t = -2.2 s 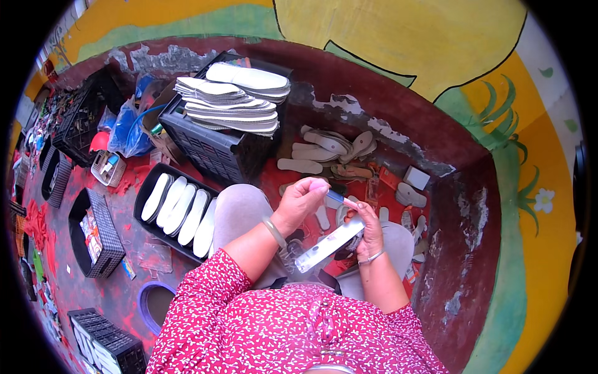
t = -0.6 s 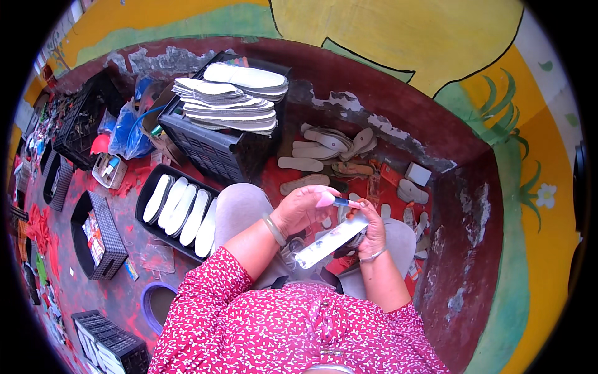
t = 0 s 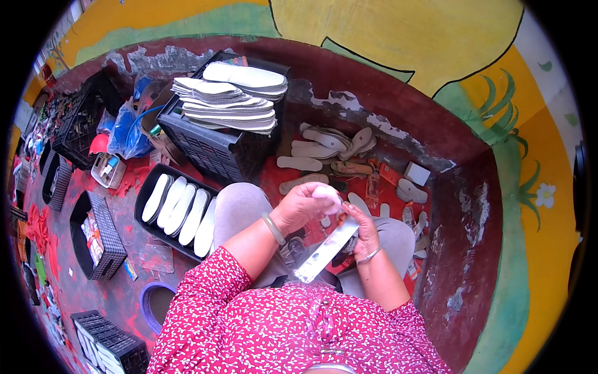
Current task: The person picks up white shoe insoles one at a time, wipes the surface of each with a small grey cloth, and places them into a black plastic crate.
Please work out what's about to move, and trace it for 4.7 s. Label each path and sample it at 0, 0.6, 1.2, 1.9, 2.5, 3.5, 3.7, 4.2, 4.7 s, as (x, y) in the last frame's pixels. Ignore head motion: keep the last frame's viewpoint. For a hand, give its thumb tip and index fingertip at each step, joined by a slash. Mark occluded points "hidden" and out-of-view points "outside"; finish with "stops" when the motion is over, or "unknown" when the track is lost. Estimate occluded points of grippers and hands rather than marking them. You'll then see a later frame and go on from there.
pink and blue brush: (338, 203) (335, 199) (339, 197) (339, 196) (341, 190) (327, 187) (337, 191) (347, 190) (348, 189)
clear plastic sleeve: (327, 250) (324, 254) (328, 239) (329, 239) (340, 229) (388, 200) (383, 200) (359, 193) (348, 189)
small grey cloth: (348, 248) (345, 250) (346, 247) (345, 246) (358, 236) (381, 219) (380, 221) (370, 230) (363, 228)
left hand: (330, 199)/(335, 191) (331, 199)/(334, 191) (312, 179)/(318, 178) (329, 194)/(330, 183) (318, 184)/(321, 183) (300, 183)/(303, 177) (310, 188)/(314, 182) (315, 189)/(322, 179) (304, 181)/(309, 178)
right hand: (349, 206)/(344, 205) (342, 209)/(336, 206) (358, 204)/(357, 201) (355, 204)/(356, 203) (379, 194)/(374, 194) (433, 201)/(424, 195) (429, 200)/(420, 193) (405, 191)/(393, 189) (388, 191)/(385, 183)

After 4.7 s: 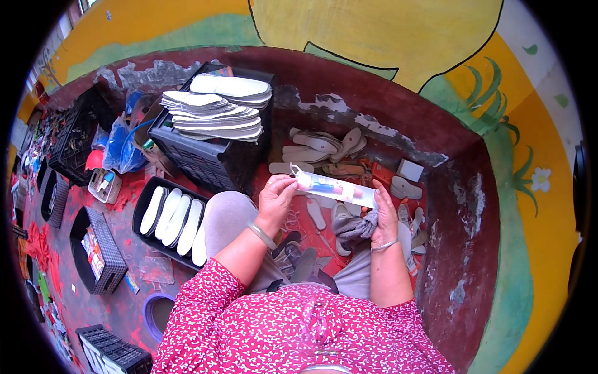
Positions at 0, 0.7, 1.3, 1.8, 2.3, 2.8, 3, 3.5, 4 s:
pink and blue brush: (337, 190) (324, 195) (342, 190) (321, 192) stops
clear plastic sleeve: (337, 190) (323, 193) (336, 185) (318, 187) (323, 188) (323, 189) stops
small grey cloth: (356, 227) (346, 236) (353, 232) (341, 238) (344, 235) (350, 233) (350, 232) (352, 233) (346, 231)
left hand: (293, 185)/(298, 181) (295, 184)/(297, 183) (292, 180)/(298, 171) (286, 179)/(277, 164) (289, 181)/(286, 169) (278, 175)/(287, 177) (281, 178)/(288, 179) (290, 184)/(298, 181) (284, 181)/(279, 182)
right hand: (378, 189)/(374, 181) (360, 197)/(354, 192) (374, 195)/(371, 191) (355, 200)/(353, 194) (358, 200)/(356, 194) (360, 199)/(359, 193) (361, 198)/(361, 193) (363, 201)/(363, 194) (360, 201)/(358, 195)

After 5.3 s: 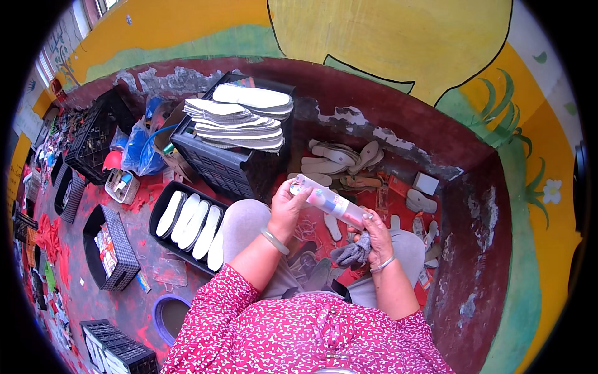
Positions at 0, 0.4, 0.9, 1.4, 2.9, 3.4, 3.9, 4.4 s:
pink and blue brush: (336, 207) (327, 205) (320, 186) (297, 76) (269, 83) stops
clear plastic sleeve: (333, 203) (325, 202) (316, 183) (296, 76) (269, 83) stops
small grey cloth: (352, 252) (352, 254) (366, 240) (334, 127) (341, 208) (401, 254) (361, 248) (349, 249)
bundle of white insoles: (219, 111) (219, 111) (219, 111) (219, 111) (219, 111) (219, 111) (219, 111) (203, 103)
left hand: (308, 189)/(305, 179) (299, 187)/(298, 181) (282, 180)/(280, 162) (301, 190)/(313, 193) (339, 204)/(345, 203) (283, 177)/(287, 174) (187, 110)/(189, 127) (185, 95)/(174, 100)
right hand: (365, 214)/(361, 210) (358, 218)/(354, 213) (367, 205)/(364, 201) (325, 92)/(325, 96) (351, 202)/(349, 185) (405, 234)/(395, 239) (361, 223)/(353, 236) (345, 225)/(340, 237)

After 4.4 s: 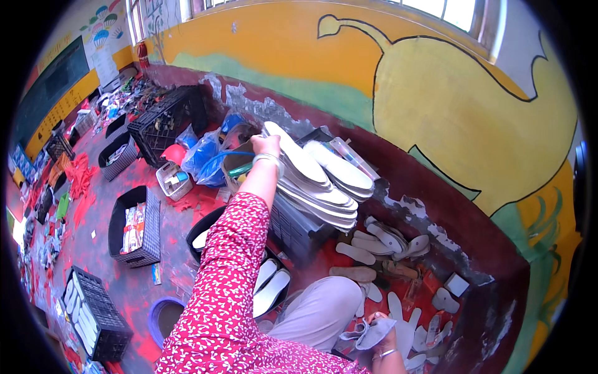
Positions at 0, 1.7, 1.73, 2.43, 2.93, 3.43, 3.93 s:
small grey cloth: (372, 334) outside outside (359, 369) outside outside outside
bundle of white insoles: (296, 157) (368, 327) (367, 327) (363, 315) (362, 326) (375, 338) (425, 323)
thin white tie band: hidden (379, 315) (378, 313) (369, 291) (362, 292) (381, 268) hidden
left hand: (276, 135)/(263, 135) (377, 318)/(391, 318) (375, 314)/(389, 316) (375, 305)/(379, 297) (356, 259)/(362, 257) (389, 277)/(395, 280) (388, 318)/(388, 309)
right hand: (378, 312)/(369, 321) (372, 346)/(355, 334) (370, 346)/(353, 334) (360, 340)/(364, 326) (360, 351)/(359, 338) (379, 363)/(377, 351) (419, 346)/(415, 331)

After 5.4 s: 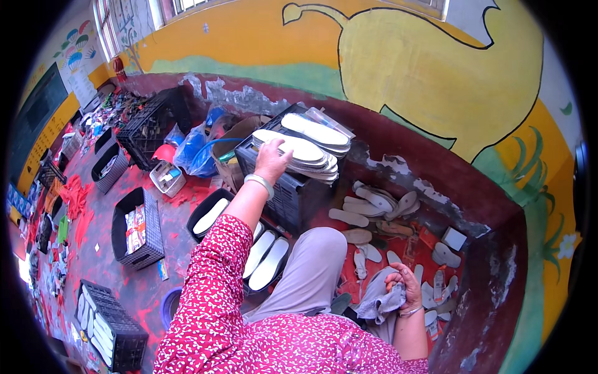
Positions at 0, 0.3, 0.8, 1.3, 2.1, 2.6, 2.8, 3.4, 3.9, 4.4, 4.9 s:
small grey cloth: (381, 295) (381, 296) (381, 297) (380, 297) (380, 297) (380, 297) (381, 297) (385, 295) (363, 313) (387, 291) (389, 287)
white shoe insole: (290, 145) (288, 144) (288, 144) (288, 143) (288, 142) (287, 143) (288, 141) (331, 159) (367, 247) (357, 258) (359, 284)
left hand: (291, 151)/(282, 146) (307, 165)/(304, 148) (307, 156)/(303, 152) (305, 151)/(304, 145) (304, 154)/(304, 151) (305, 157)/(302, 154) (302, 154)/(304, 148) (305, 142)/(313, 132) (358, 232)/(368, 225) (362, 269)/(371, 268) (364, 293)/(374, 288)
right hand: (406, 269)/(393, 265) (405, 270)/(393, 265) (404, 271)/(392, 266) (405, 273)/(393, 266) (404, 273)/(393, 267) (403, 272)/(393, 266) (404, 272)/(393, 266) (413, 266)/(400, 261) (372, 283)/(364, 268) (401, 263)/(397, 252) (389, 261)/(390, 240)

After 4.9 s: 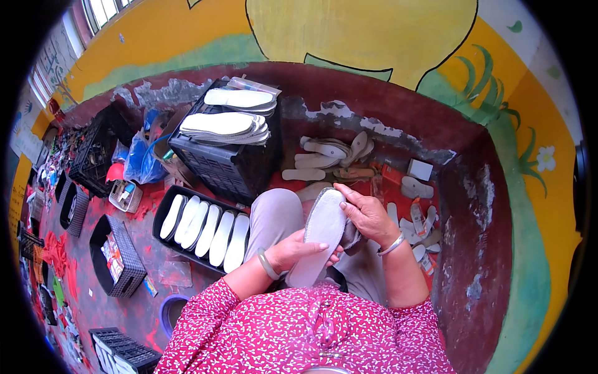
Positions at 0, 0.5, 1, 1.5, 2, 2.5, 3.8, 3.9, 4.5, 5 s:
small grey cloth: (352, 234) (363, 196) (320, 198) (337, 180) (334, 183) (327, 173) (344, 191) (330, 202) (330, 224) (324, 202)
white shoe insole: (319, 237) (304, 228) (304, 223) (325, 240) (318, 237) (309, 217) (276, 172) (279, 172) (283, 166) (290, 170)
left hand: (326, 246)/(338, 238) (308, 218)/(316, 214) (308, 217)/(308, 200) (332, 242)/(338, 228) (322, 230)/(327, 219) (306, 205)/(314, 199) (252, 152)/(262, 141) (260, 154)/(270, 143) (266, 156)/(280, 151) (279, 166)/(290, 160)
right hand: (343, 206)/(338, 183) (388, 179)/(371, 180) (324, 215)/(327, 198) (344, 193)/(338, 182) (347, 188)/(332, 189) (338, 170)/(325, 168) (353, 189)/(340, 185) (334, 198)/(325, 191) (341, 201)/(329, 200) (328, 214)/(327, 202)

